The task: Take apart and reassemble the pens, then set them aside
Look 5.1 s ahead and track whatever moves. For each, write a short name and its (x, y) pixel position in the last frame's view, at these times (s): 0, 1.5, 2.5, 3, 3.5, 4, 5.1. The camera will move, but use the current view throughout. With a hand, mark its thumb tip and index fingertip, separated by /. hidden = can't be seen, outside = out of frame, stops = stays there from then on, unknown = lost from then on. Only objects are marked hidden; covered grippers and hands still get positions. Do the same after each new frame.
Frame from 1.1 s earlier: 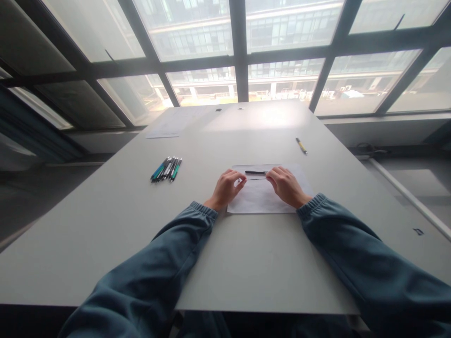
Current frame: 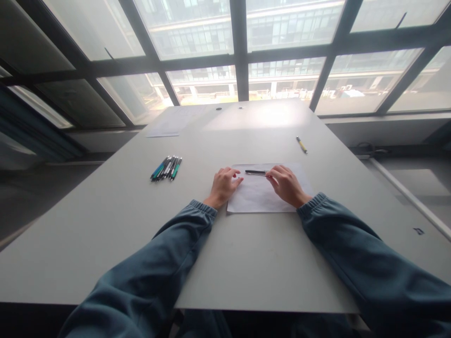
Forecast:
black pen: (257, 172) (257, 172) (257, 172) (258, 172) (261, 174) (264, 169) (267, 167)
thin pen ink refill: (256, 176) (256, 178) (256, 182) (251, 168) (249, 167) (244, 163) (244, 167)
left hand: (241, 179)/(241, 174) (248, 179)/(247, 178) (250, 183)/(251, 183) (242, 173)/(243, 174) (241, 172)/(242, 173) (236, 169)/(238, 171) (235, 169)/(237, 170)
right hand: (268, 176)/(266, 180) (266, 179)/(265, 182) (263, 182)/(263, 186) (271, 173)/(266, 165) (269, 176)/(266, 174) (276, 172)/(271, 172) (282, 170)/(274, 170)

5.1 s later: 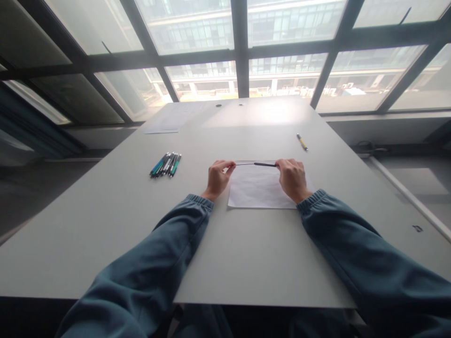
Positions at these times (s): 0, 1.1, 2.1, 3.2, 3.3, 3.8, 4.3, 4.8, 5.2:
black pen: (266, 164) (258, 170) (257, 169) (256, 171) stops
left hand: (235, 166)/(237, 167) (244, 172)/(245, 172) (244, 171)/(243, 168) (244, 173)/(244, 171) (244, 173)/(244, 170) (245, 174)/(245, 171) (246, 175)/(246, 172) (249, 179)/(245, 162) (242, 168)/(238, 181)
right hand: (281, 167)/(274, 167) (271, 170)/(267, 172) (270, 170)/(266, 172) (270, 173)/(262, 172) (270, 173)/(262, 172) (264, 177)/(262, 174) stops

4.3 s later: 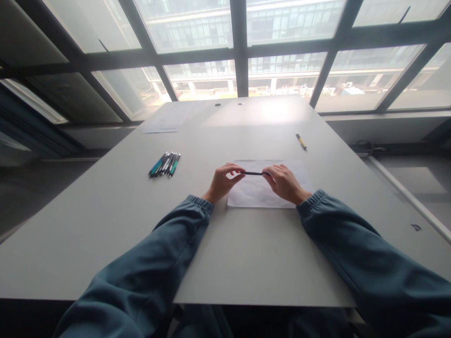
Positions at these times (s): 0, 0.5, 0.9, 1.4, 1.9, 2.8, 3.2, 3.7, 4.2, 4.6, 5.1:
left hand: (246, 175)/(246, 172) (248, 178)/(244, 162) (241, 168)/(238, 180) (245, 172)/(243, 173) (245, 171)/(243, 166) (244, 170)/(243, 177) (244, 172)/(244, 171) (240, 167)/(242, 174) (242, 169)/(238, 183) (246, 172)/(244, 177) (247, 174)/(246, 168)

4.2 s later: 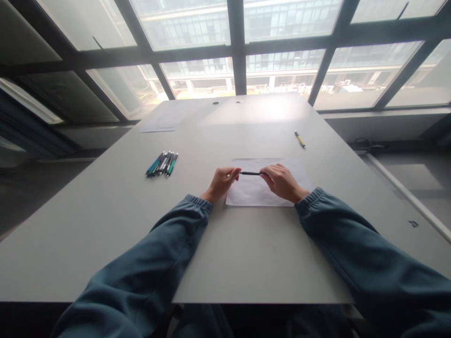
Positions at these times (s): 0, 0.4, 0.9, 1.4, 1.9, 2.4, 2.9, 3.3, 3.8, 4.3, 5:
black pen: (252, 174) (253, 172) (253, 172) (254, 172) (256, 171) (279, 163) (281, 169) (279, 173) (283, 164) (284, 163) (267, 176)
white sheet of paper: (266, 184) (266, 184) (266, 184) (266, 184) (266, 184) (266, 184) (266, 185) (266, 186) (266, 187) (267, 188) (276, 196)
left hand: (241, 168)/(237, 182) (244, 171)/(242, 176) (246, 173)/(244, 167) (245, 172)/(243, 171) (243, 171)/(242, 170) (244, 174)/(246, 174) (246, 182)/(248, 182) (240, 175)/(245, 174) (238, 174)/(243, 170) (238, 175)/(243, 172) (245, 180)/(250, 180)
right hand: (261, 175)/(259, 176) (262, 174)/(260, 175) (262, 173)/(261, 175) (262, 174)/(261, 175) (259, 175)/(261, 170) (288, 147)/(285, 151) (300, 143)/(289, 157) (291, 149)/(285, 156) (293, 148)/(275, 153) (275, 155)/(272, 158) (250, 179)/(255, 182)

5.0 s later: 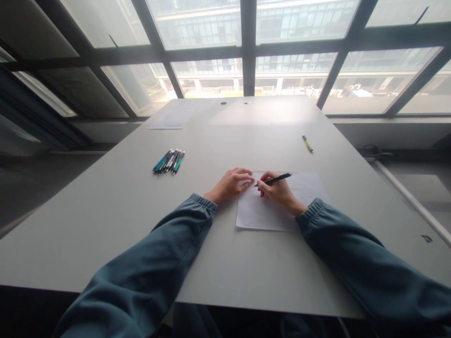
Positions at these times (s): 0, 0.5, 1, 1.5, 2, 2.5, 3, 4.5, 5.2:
black pen: (274, 179) (271, 182) (270, 182) (282, 180) (269, 175) (269, 176) (266, 176) (242, 165) (320, 134)
left hand: (251, 182)/(255, 182) (251, 182)/(255, 182) (251, 183)/(255, 181) (250, 182)/(254, 180) (261, 196)/(272, 186) (260, 196)/(267, 189) (259, 185)/(255, 182) (254, 173)/(249, 171) (253, 182)/(258, 178)
right hand: (256, 181)/(261, 184) (254, 186)/(260, 188) (254, 186)/(259, 188) (272, 169)/(268, 167) (267, 181)/(263, 164) (266, 181)/(259, 169) (263, 179)/(255, 171) (257, 183)/(257, 188) (326, 144)/(325, 147)

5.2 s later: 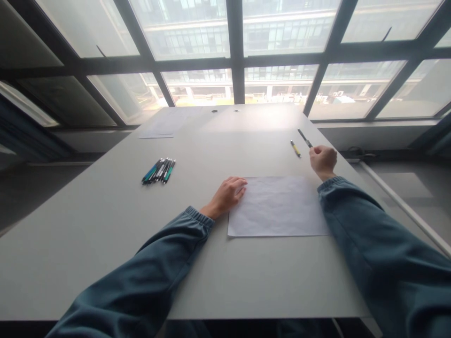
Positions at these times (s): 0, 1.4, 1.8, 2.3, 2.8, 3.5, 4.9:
black pen: (306, 140) (298, 147) stops
left hand: (245, 189)/(250, 185) (245, 189)/(249, 189) (245, 188)/(249, 189) (245, 189)/(249, 189) (245, 189)/(249, 189) (244, 189)/(249, 189) (235, 188)/(242, 185)
right hand: (312, 149)/(311, 152) (302, 157)/(304, 158) (303, 157)/(304, 158) (303, 157)/(303, 158) (302, 156)/(302, 157) (304, 156)/(304, 158) (261, 183)/(258, 184)

